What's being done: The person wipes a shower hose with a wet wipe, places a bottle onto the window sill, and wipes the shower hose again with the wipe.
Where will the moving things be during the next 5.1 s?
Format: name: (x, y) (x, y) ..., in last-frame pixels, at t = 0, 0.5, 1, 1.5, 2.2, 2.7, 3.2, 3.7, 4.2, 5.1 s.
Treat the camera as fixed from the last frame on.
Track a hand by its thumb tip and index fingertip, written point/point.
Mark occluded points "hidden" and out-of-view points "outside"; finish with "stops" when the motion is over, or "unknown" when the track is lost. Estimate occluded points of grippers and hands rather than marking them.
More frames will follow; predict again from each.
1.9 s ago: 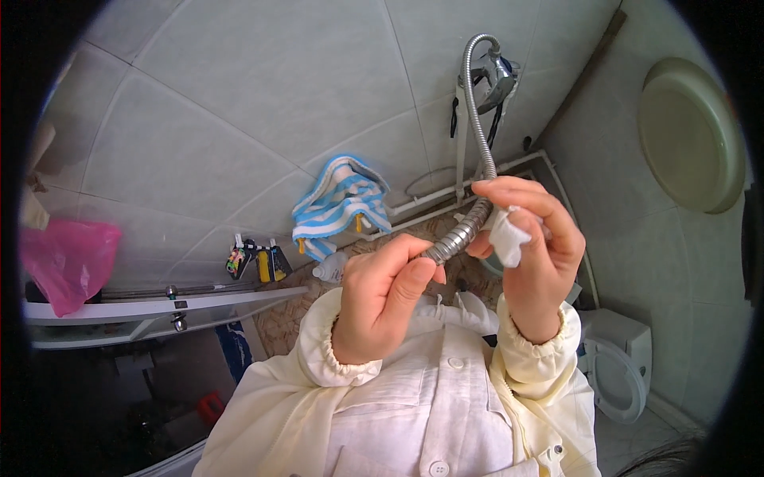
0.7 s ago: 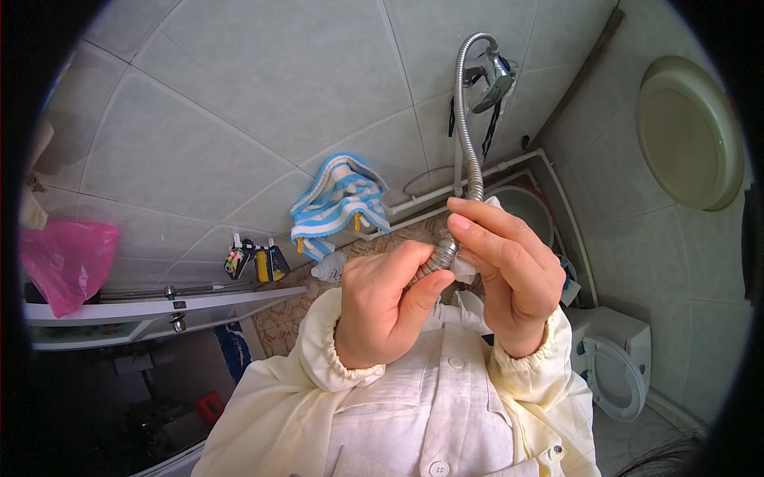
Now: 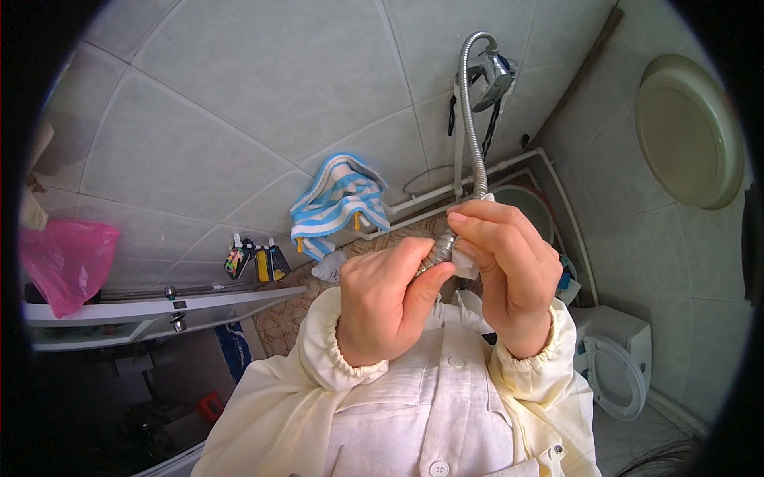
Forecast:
metal shower hose: (480, 176) (476, 177) (471, 176) (480, 179) (485, 193) (488, 195) (485, 196) (489, 194) (483, 193) (492, 198)
white wet wipe: (467, 260) (465, 256) (466, 251) (513, 251) (476, 274) (488, 263) (490, 282) (494, 281) (500, 268) (498, 286)
left hand: (450, 265)/(431, 255) (450, 263)/(431, 246) (453, 266)/(434, 246) (430, 267)/(425, 272) (428, 274)/(435, 285) (430, 276)/(437, 298) (433, 284)/(436, 311) (449, 293)/(435, 305) (467, 297)/(446, 301) (445, 277)/(455, 313)
right hand: (462, 241)/(464, 220) (460, 237)/(466, 221) (464, 230)/(464, 216) (524, 232)/(499, 232) (466, 275)/(477, 255) (467, 278)/(483, 262) (454, 281)/(482, 269) (456, 277)/(488, 266) (471, 267)/(488, 250) (466, 285)/(490, 268)

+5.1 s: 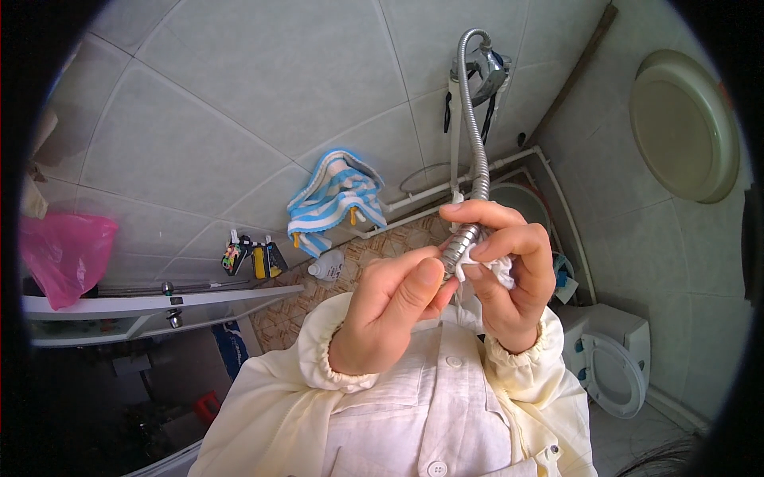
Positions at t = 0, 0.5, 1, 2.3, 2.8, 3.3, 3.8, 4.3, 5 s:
metal shower hose: (481, 179) (487, 178) (467, 176) (462, 154) (470, 157) (476, 173) (475, 173) (463, 168) (469, 165)
white wet wipe: (489, 267) (488, 260) (528, 231) (437, 246) (437, 242) (527, 204) (456, 243) (460, 241) (440, 231)
left hand: (434, 257)/(447, 297) (455, 269)/(445, 293) (408, 275)/(424, 283) (413, 278)/(425, 302) (417, 276)/(427, 293) (429, 273)/(450, 276) (426, 269)/(437, 280) (423, 275)/(426, 280) (445, 271)/(435, 262)
right hand: (457, 267)/(480, 249) (464, 258)/(477, 242) (543, 213)/(544, 210) (450, 250)/(444, 217) (436, 243)/(435, 237) (542, 201)/(528, 189) (463, 250)/(464, 229) (452, 259)/(456, 253) (444, 246)/(446, 229)

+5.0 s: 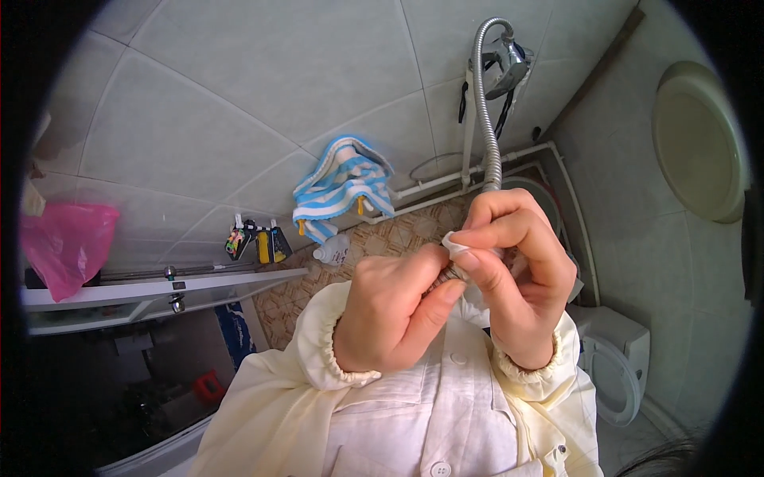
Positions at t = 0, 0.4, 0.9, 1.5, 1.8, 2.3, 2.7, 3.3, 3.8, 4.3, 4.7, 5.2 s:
metal shower hose: (493, 174) (493, 174) (491, 173) (483, 166) (497, 173) (503, 182) (500, 187) (503, 189) (501, 192) (506, 195) (500, 201) (499, 207)
white wet wipe: (457, 244) (475, 269) (502, 268) (490, 259) (493, 263) (488, 265) (486, 259) (493, 269) (491, 263) (521, 268) (482, 278) (499, 297)
left hand: (458, 286)/(448, 274) (453, 288)/(453, 285) (462, 290)/(452, 292) (475, 284)/(467, 269) (458, 292)/(463, 273) (460, 292)/(455, 258) (462, 293)/(464, 247) (461, 296)/(459, 249) (444, 286)/(450, 250) (452, 287)/(455, 252) (454, 293)/(447, 259) (458, 303)/(447, 266)
right hand: (460, 261)/(464, 243) (472, 277)/(479, 262) (517, 259)/(506, 251) (491, 236)/(494, 228) (507, 249)/(497, 237) (487, 270)/(499, 253) (484, 263)/(497, 256) (486, 280)/(497, 271) (486, 273)/(492, 267) (529, 234)/(529, 226) (486, 282)/(491, 267) (473, 291)/(489, 286)

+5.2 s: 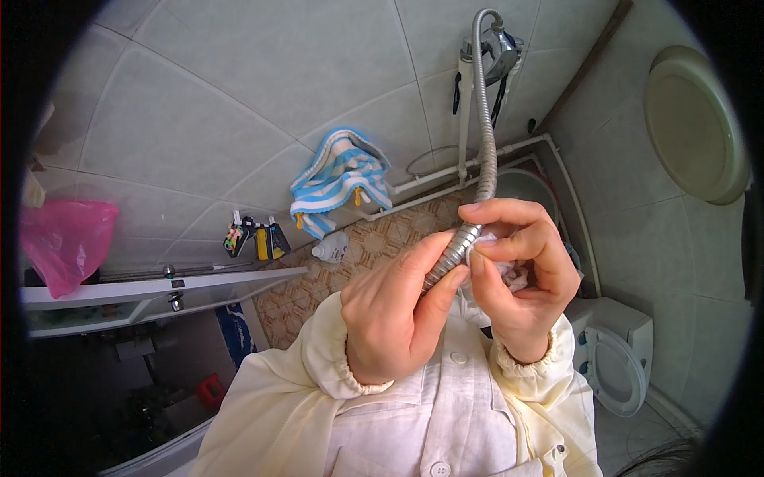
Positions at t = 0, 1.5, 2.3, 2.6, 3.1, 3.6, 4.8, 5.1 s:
metal shower hose: (488, 172) (489, 171) (492, 167) (501, 169) (501, 172) (504, 178) (499, 158) (494, 153)
white wet wipe: (495, 262) (500, 270) (509, 268) (515, 273) (509, 273) (510, 276) (565, 210) (526, 208)
left hand: (454, 273)/(440, 233) (451, 282)/(443, 246) (465, 282)/(455, 245) (461, 283)/(453, 249) (463, 289)/(453, 252) (462, 294)/(458, 252) (433, 261)/(452, 249) (420, 251)/(447, 258)
right hand: (468, 258)/(484, 251) (467, 272)/(483, 259) (478, 265)/(496, 254) (482, 267)/(497, 260) (486, 273)/(501, 265) (485, 281)/(499, 270) (602, 166)/(598, 158) (537, 177)/(553, 176)

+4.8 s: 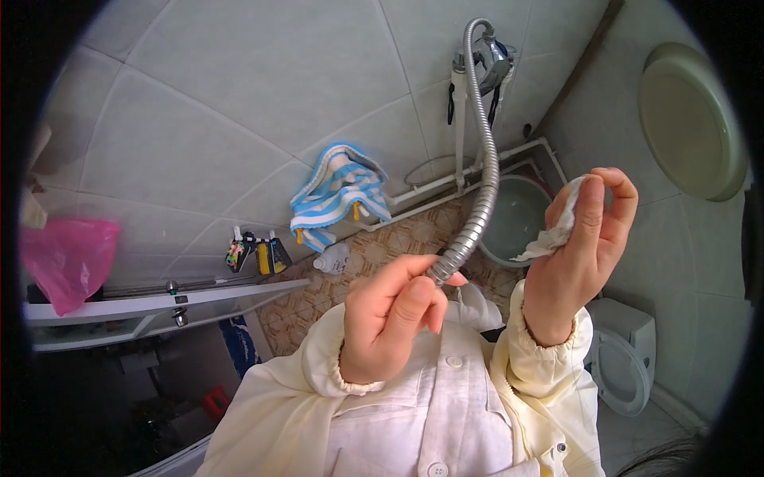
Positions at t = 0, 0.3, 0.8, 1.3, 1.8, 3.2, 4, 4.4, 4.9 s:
metal shower hose: (491, 179) (486, 175) (462, 167) (456, 172) (453, 181) (461, 195) (465, 192) (466, 194) (462, 187)
white wet wipe: (557, 227) (517, 228) (423, 223) (458, 214) (499, 252) (458, 272) (479, 267) (464, 280) (455, 281)
left hand: (427, 283)/(447, 268) (415, 275)/(442, 277) (398, 265)/(424, 273) (400, 283)/(416, 278) (408, 298)/(397, 271) (426, 306)/(416, 275) (428, 305)/(419, 274) (428, 302)/(421, 270) (430, 296)/(419, 264)
right hand: (594, 182)/(590, 173) (528, 198)/(545, 195) (428, 281)/(428, 230) (477, 230)/(474, 195) (517, 246)/(519, 214) (473, 285)/(470, 245) (463, 285)/(480, 261) (452, 284)/(463, 274) (453, 268)/(460, 253)

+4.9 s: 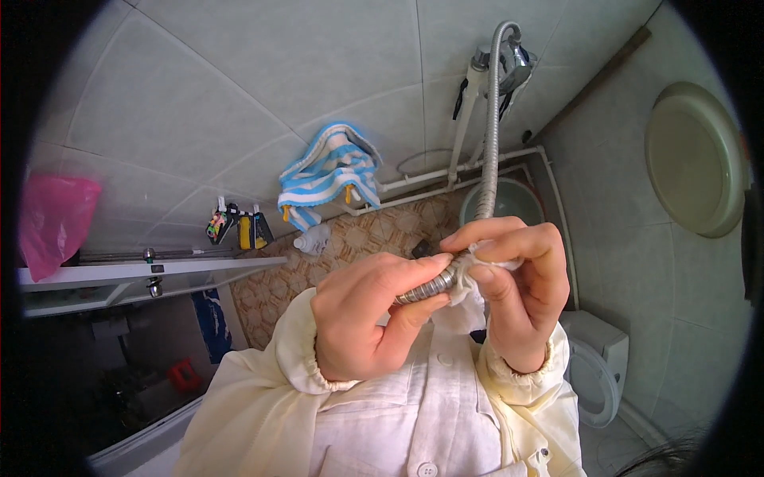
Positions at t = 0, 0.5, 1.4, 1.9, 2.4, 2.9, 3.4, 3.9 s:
metal shower hose: (488, 187) (486, 188) (487, 190) (504, 190) (491, 191) (489, 196) (494, 196) (484, 195)
white wet wipe: (469, 281) (477, 275) (490, 279) (498, 274) (490, 280) (489, 283) stops
right hand: (467, 268)/(479, 254) (466, 280)/(477, 266) (469, 282)/(480, 269) (475, 287)/(489, 274) (466, 294)/(479, 278) (459, 279)/(468, 259) (462, 297)/(469, 277) (461, 288)/(472, 274)

